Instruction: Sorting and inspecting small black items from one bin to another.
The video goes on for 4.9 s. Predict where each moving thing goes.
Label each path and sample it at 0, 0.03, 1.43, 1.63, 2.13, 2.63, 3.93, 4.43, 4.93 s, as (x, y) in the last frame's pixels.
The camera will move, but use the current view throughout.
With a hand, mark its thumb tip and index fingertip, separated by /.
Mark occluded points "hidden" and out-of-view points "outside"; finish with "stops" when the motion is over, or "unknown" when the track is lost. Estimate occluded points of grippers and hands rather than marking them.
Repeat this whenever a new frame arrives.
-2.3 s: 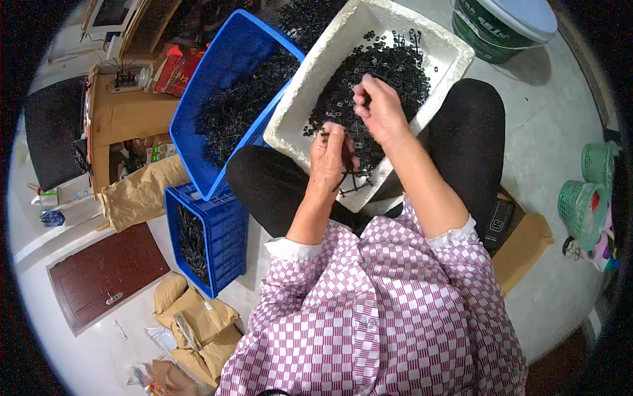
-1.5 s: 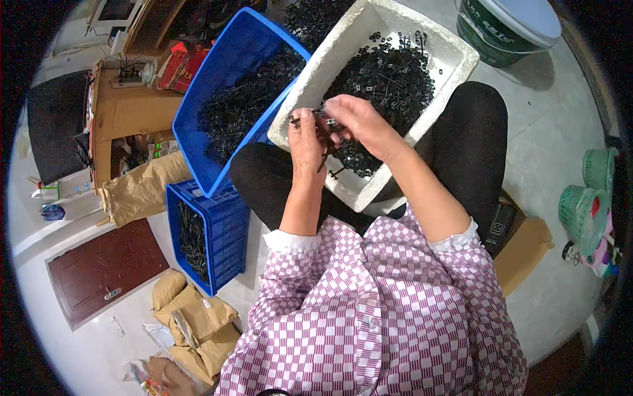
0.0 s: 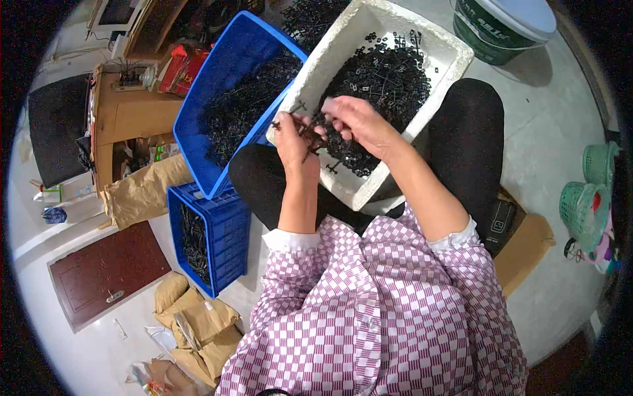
bunch of black plastic sprues: hidden hidden hidden hidden hidden (350, 107) (339, 119) (342, 111) (329, 108)
left hand: (284, 111)/(302, 118) (281, 111)/(300, 117) (294, 31)/(302, 33) (381, 77)/(380, 75) (376, 93)/(366, 85) (341, 115)/(336, 106) (336, 138)/(327, 131) (330, 130)/(323, 118) (326, 118)/(320, 104)
right hand: (329, 110)/(328, 113) (327, 113)/(326, 115) (333, 146)/(329, 140) (334, 159)/(330, 151) (334, 160)/(333, 151) (365, 82)/(362, 68) (363, 79)/(357, 70) (358, 94)/(345, 80) (388, 82)/(390, 66)

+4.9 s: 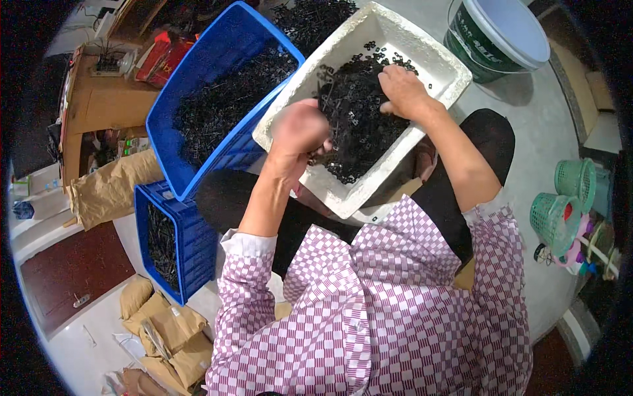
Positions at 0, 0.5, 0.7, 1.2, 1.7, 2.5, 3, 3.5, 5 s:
bunch of black plastic sprues: (328, 114) (339, 95) (348, 98) (350, 118) (336, 97) (326, 101) (332, 112) (350, 120) (330, 119)
left hand: (326, 125)/(318, 109) (344, 118)/(306, 83) (346, 119)/(322, 90) (341, 106)/(357, 124) (326, 94)/(337, 102) (309, 85)/(321, 87) (322, 104)/(333, 112) (341, 115)/(351, 125) (331, 126)/(334, 133)
right hand: (380, 92)/(384, 77) (352, 86)/(345, 91) (359, 81)/(351, 84) (354, 104)/(357, 114) (351, 83)/(347, 91) (349, 88)/(342, 96) (370, 73)/(348, 88) (360, 76)/(352, 84) (347, 90)/(346, 102)

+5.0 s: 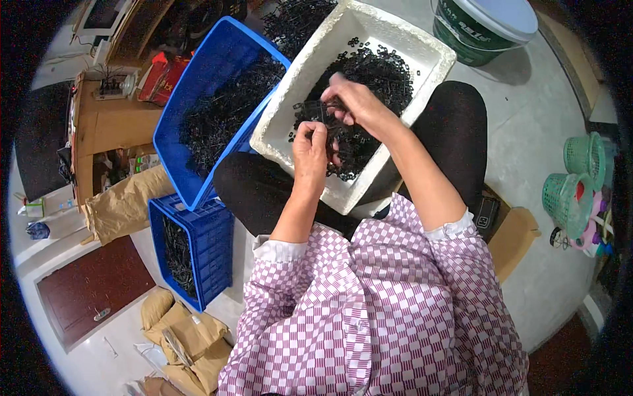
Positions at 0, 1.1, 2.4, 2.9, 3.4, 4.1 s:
bunch of black plastic sprues: (320, 117) (316, 107) (301, 111) (307, 103) (302, 98) (293, 107)
left hand: (322, 124)/(326, 130) (308, 105)/(314, 111) (291, 103)/(298, 106) (319, 107)/(316, 108) (318, 107)/(318, 109) (280, 100)/(286, 105)
right hand: (334, 87)/(335, 99) (334, 92)/(340, 94) (317, 114)/(317, 112) (326, 112)/(326, 112) (342, 90)/(339, 89) (322, 110)/(324, 106)

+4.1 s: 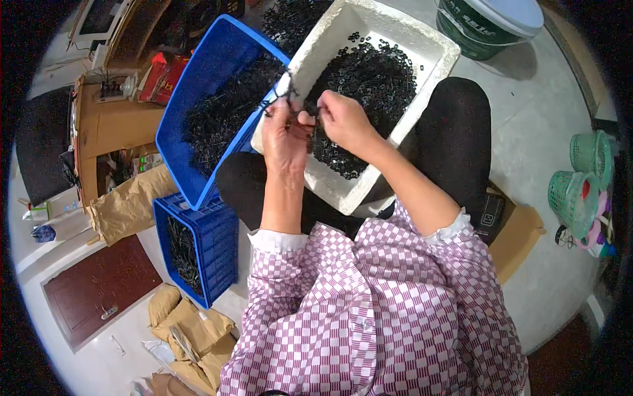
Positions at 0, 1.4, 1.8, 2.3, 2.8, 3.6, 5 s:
bunch of black plastic sprues: (292, 107) (290, 103) (297, 113) (304, 111) (308, 111) (294, 112) (309, 110)
left hand: (278, 102)/(284, 106) (259, 101)/(272, 96) (271, 101)/(287, 101) (286, 101)/(305, 103) (290, 103)/(307, 107) (278, 104)/(291, 108) (298, 109)/(307, 115)
right hand: (322, 109)/(324, 104) (321, 101)/(321, 101) (317, 100)/(317, 105) (327, 92)/(327, 97) (355, 73)/(350, 84) (318, 115)/(317, 115) (352, 67)/(323, 89)

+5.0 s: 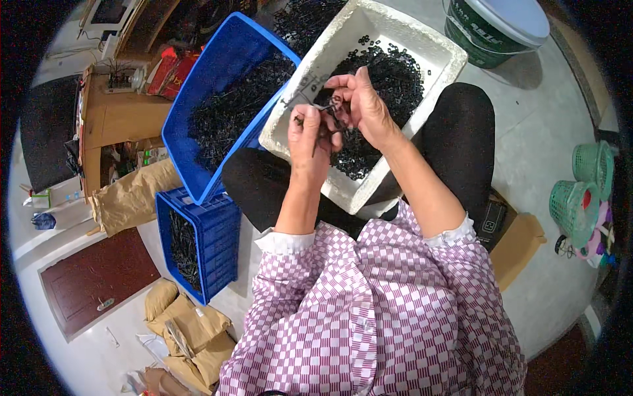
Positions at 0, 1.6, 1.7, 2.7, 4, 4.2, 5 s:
bunch of black plastic sprues: (318, 109) (320, 108) (320, 109) (328, 123) (250, 15) hidden hidden
left hand: (308, 107)/(316, 114) (333, 115)/(335, 126) (333, 115)/(335, 126) (341, 128)/(343, 137) (244, 6)/(255, 16) (327, 13)/(321, 5) (346, 55)/(343, 48)
right hand: (363, 68)/(333, 89) (328, 98)/(325, 96) (328, 97)/(326, 96) (361, 77)/(358, 81) (329, 144)/(329, 144) (331, 140)/(329, 137) (337, 109)/(336, 103)

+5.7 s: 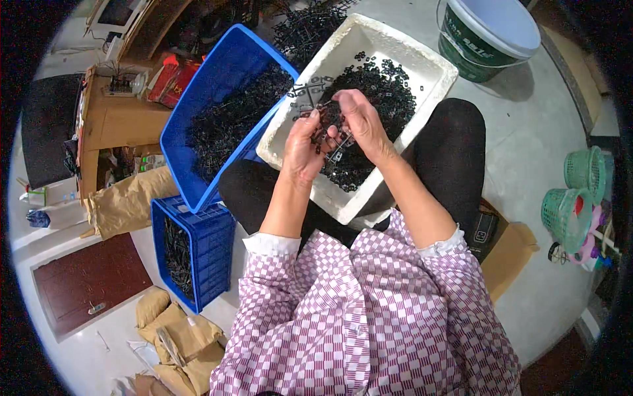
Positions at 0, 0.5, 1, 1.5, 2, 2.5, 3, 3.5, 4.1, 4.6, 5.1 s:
bunch of black plastic sprues: (322, 115) (323, 116) (332, 116) (341, 128) (347, 122) (337, 124) (352, 121) (328, 117) (326, 118) (323, 116) (331, 115)
left hand: (313, 110)/(326, 113) (315, 107)/(327, 115) (318, 114)/(333, 123) (330, 114)/(344, 128) (341, 112)/(350, 124) (342, 118)/(347, 130) (351, 117)/(354, 132) (325, 112)/(336, 120) (317, 111)/(331, 120) (316, 109)/(325, 116) (323, 108)/(330, 116)
right hand: (351, 92)/(338, 106) (341, 101)/(343, 109) (343, 93)/(341, 102) (370, 65)/(364, 72) (351, 77)/(350, 83) (366, 56)/(364, 67) (352, 71)/(357, 83) (333, 98)/(334, 104) (336, 104)/(342, 113) (346, 89)/(347, 94) (341, 105)/(350, 100)

